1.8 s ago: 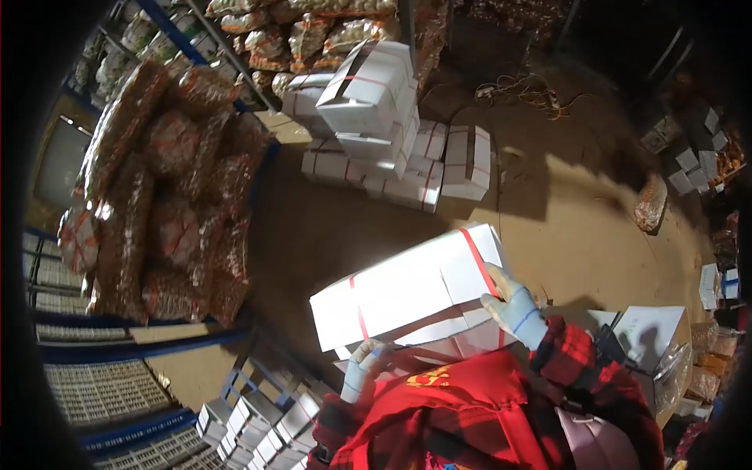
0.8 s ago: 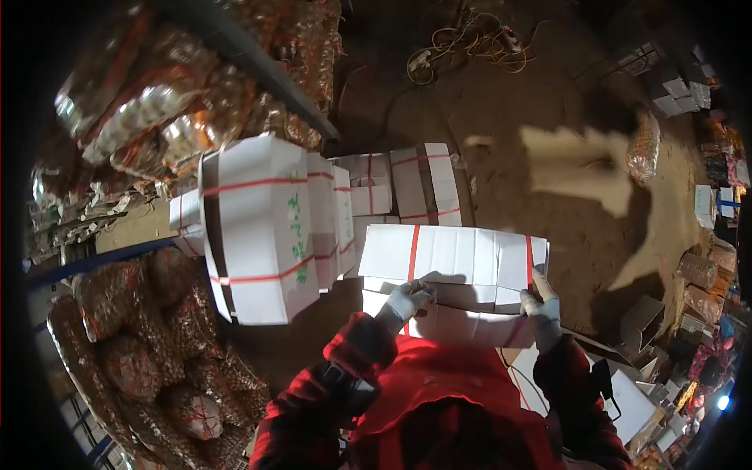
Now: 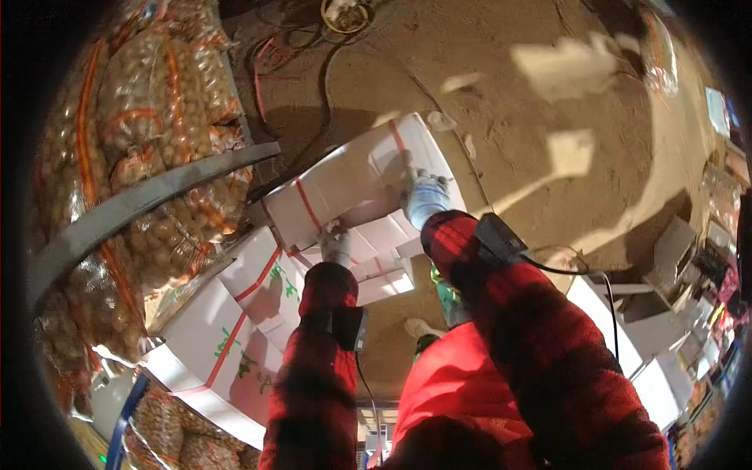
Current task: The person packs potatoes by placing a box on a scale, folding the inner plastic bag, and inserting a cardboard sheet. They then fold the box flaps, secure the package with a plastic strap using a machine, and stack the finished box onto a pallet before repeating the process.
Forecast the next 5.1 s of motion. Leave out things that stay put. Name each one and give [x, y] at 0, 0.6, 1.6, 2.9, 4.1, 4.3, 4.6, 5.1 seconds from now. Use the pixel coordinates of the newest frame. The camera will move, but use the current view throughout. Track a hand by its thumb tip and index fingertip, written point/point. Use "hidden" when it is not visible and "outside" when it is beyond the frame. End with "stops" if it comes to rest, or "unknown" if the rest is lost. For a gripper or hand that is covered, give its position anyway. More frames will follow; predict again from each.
white cardboard box: [658, 388] [658, 388] [658, 388] [658, 388] [660, 397] [662, 395] [646, 402] [640, 400]
clear plastic bag of potatoes: [668, 410] [668, 410] [668, 410] [668, 410] [661, 419] [663, 416] [651, 419] [645, 419]
left hand: [342, 226]/[337, 221] [389, 270]/[391, 269] [542, 456]/[545, 452] [604, 426]/[602, 420] [644, 429]/[642, 427] [642, 432]/[643, 428] [628, 439]/[630, 436] [637, 427]/[640, 422]
right hand: [407, 194]/[410, 154] [503, 404]/[506, 396] [461, 463]/[462, 459] [628, 414]/[627, 413] [670, 407]/[672, 401] [660, 415]/[661, 412] [642, 428]/[641, 428] [638, 429]/[638, 427]

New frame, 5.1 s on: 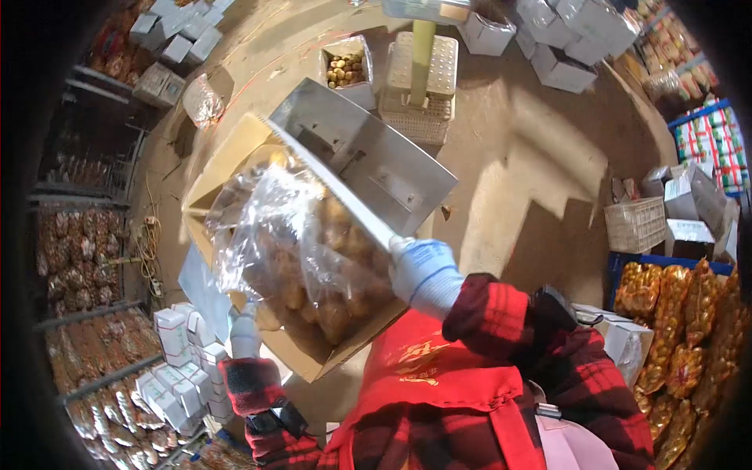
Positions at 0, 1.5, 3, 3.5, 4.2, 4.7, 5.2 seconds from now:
white cardboard box: [303, 247] [342, 241] [274, 343] [278, 311] [303, 280] [299, 272] [305, 258]
clear plastic bag of potatoes: [300, 247] [328, 233] [266, 279] stops
flat cardboard sheet: hidden [262, 351] [215, 261] [231, 142] [332, 255] [348, 267] [347, 256]
left hand: [250, 302]/[238, 292] [246, 388]/[236, 392] [178, 351]/[182, 344] [230, 334]/[201, 324] [326, 264]/[283, 221] [300, 273]/[279, 255] [281, 187]/[267, 178]
right hand: [397, 263]/[402, 258] [343, 230]/[343, 228] [242, 308]/[181, 281] [270, 299]/[198, 264] [246, 182]/[209, 158] [306, 224]/[290, 221] [328, 225]/[328, 224]

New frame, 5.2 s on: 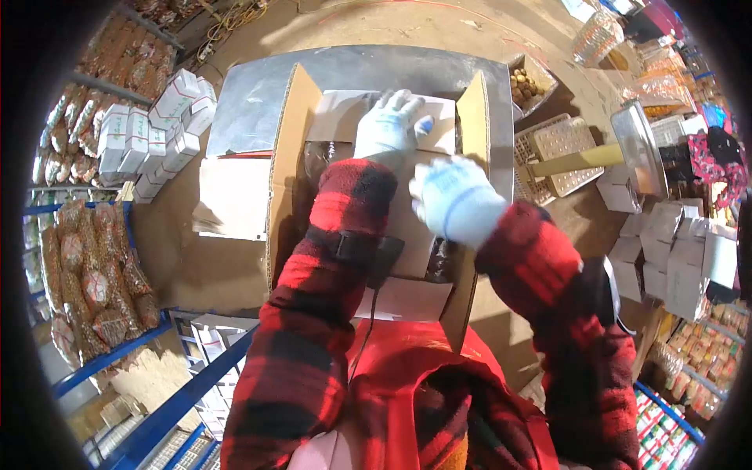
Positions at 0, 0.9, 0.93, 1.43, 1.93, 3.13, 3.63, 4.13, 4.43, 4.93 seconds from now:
white cardboard box: [385, 206] [365, 198] [365, 200] [359, 228] [344, 213] [357, 176] [351, 184] [340, 161] [327, 170] [327, 173]
red plastic strap: [249, 154] [249, 154] [249, 154] [249, 154] [249, 154] [249, 154] [249, 154] [249, 154] [268, 154] [184, 73]
left hand: [420, 120]/[419, 99] [406, 124]/[411, 99] [405, 126]/[408, 99] [411, 243]/[394, 206] [256, 164]/[252, 131] [371, 210]/[358, 166] [293, 100]/[291, 87] [351, 60]/[347, 52] [216, 133]/[202, 137] [165, 60]/[175, 54]
right hand: [429, 203]/[426, 199] [401, 167]/[422, 131] [400, 167]/[422, 131] [420, 176]/[426, 140] [408, 201]/[415, 160] [380, 178]/[413, 140] [357, 161]/[417, 129] [364, 164]/[411, 122] [364, 160]/[405, 123] [365, 164]/[404, 127]

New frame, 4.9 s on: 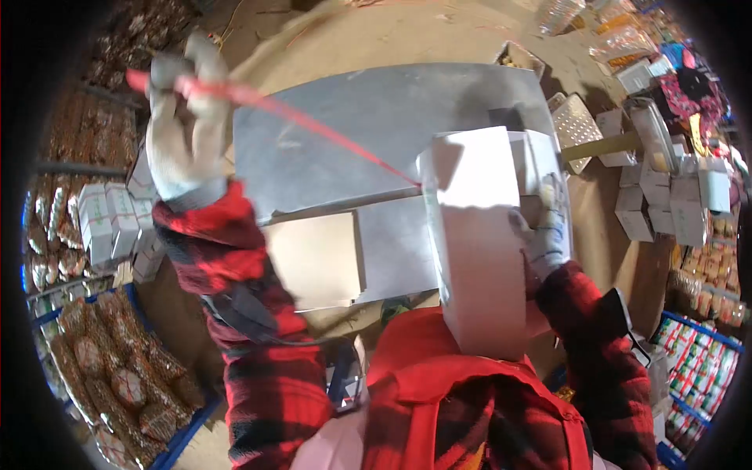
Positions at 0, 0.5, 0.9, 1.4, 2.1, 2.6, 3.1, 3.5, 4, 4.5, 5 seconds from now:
white cardboard box: [493, 235] [522, 216] [528, 238] [534, 233] [546, 236] [553, 228] [556, 225] [557, 220] [552, 228] [555, 246] [536, 252]
red plastic strap: [305, 121] [601, 187] [605, 167] [621, 171] [594, 182] [590, 171] [590, 170] [558, 171] [544, 167] [544, 167] [513, 154]
left hand: [214, 97]/[229, 86] [628, 147]/[629, 145] [507, 110]/[502, 85] [538, 140]/[533, 120] [543, 141]/[537, 130] [546, 141]/[541, 129] [548, 140]/[543, 129] [546, 139]/[541, 129] [553, 141]/[546, 131] [557, 202]/[565, 170] [496, 277]/[484, 258]
right hand: [512, 216]/[545, 178] [560, 195]/[554, 188] [562, 157]/[553, 157] [588, 181]/[584, 177] [638, 202]/[631, 203] [591, 183]/[585, 187] [582, 172]/[576, 179] [539, 170]/[537, 174] [570, 228]/[571, 216] [561, 317]/[573, 292] [555, 312]/[569, 294]

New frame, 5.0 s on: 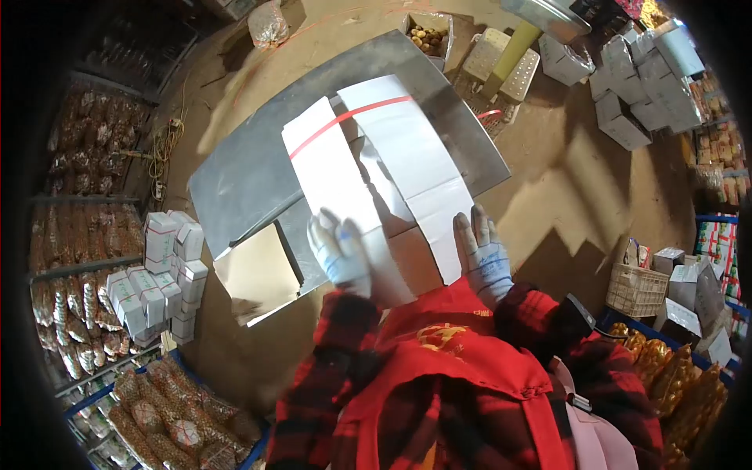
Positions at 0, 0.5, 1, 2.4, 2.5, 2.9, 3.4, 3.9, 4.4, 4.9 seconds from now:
white cardboard box: [382, 188] [378, 177] [357, 105] [299, 117] [302, 113] [309, 101] [321, 72] [333, 86] [352, 72] [373, 74]
red plastic strap: [347, 115] [340, 113] [329, 50] [306, 59] stops
red plastic strap: hidden [275, 207] hidden [276, 230] [242, 220] [176, 200] [379, 33] [384, 117] [412, 136] [437, 132]
left hand: [341, 228]/[327, 216] [320, 257]/[339, 256] [298, 207]/[319, 209] [195, 262]/[199, 258] [166, 252]/[167, 245] [116, 128]/[114, 118] [410, 25]/[414, 20] [319, 99]/[296, 86] [371, 85]/[347, 64] [371, 85]/[354, 63]
right hand: [464, 245]/[461, 217] [472, 221]/[473, 204] [434, 140]/[425, 107] [339, 151]/[336, 101] [343, 150]/[336, 101] [328, 154]/[337, 99] [342, 101]/[338, 97] [429, 88]/[427, 92] [451, 122]/[452, 112] [558, 113]/[555, 116]

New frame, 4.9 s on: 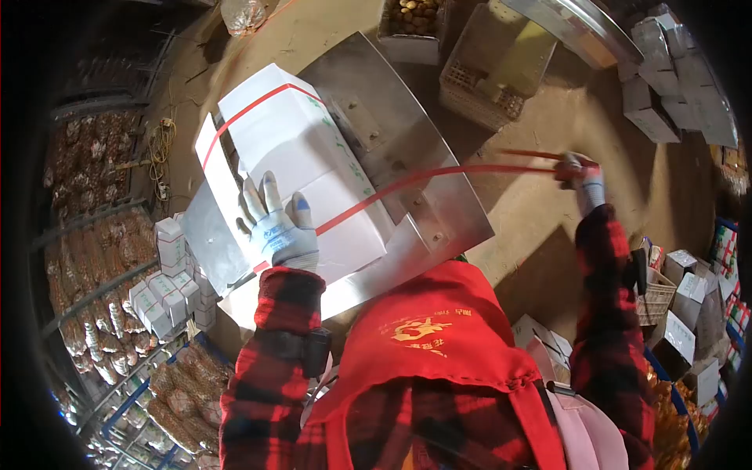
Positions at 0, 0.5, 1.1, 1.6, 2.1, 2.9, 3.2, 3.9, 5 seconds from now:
white cardboard box: [296, 182] [298, 177] [288, 179] [262, 202] [249, 220] [262, 218] [261, 299] [295, 442] [208, 410]
red plastic strap: [244, 113] [244, 113] [244, 113] [244, 113] [244, 113] [236, 128] [240, 153] [267, 366] [202, 376]
red plastic strap: [411, 179] [414, 201] [351, 205] [351, 205] [351, 205] [343, 190] [341, 228] [322, 365] [269, 407]
left hand: [297, 199]/[270, 174] [299, 197]/[272, 171] [302, 192]/[274, 168] [273, 216]/[248, 192] [251, 300]/[266, 271] [257, 284]/[258, 266] [286, 347]/[283, 347] [324, 465]/[327, 465] [227, 432]/[227, 430]
right hand: [569, 161]/[563, 163] [428, 161]/[425, 162] [407, 172]/[408, 161] [337, 215]/[347, 179] [341, 210]/[347, 178] [240, 130]/[213, 131] [225, 221]/[210, 204] [292, 431]/[292, 428] [197, 389]/[200, 391]

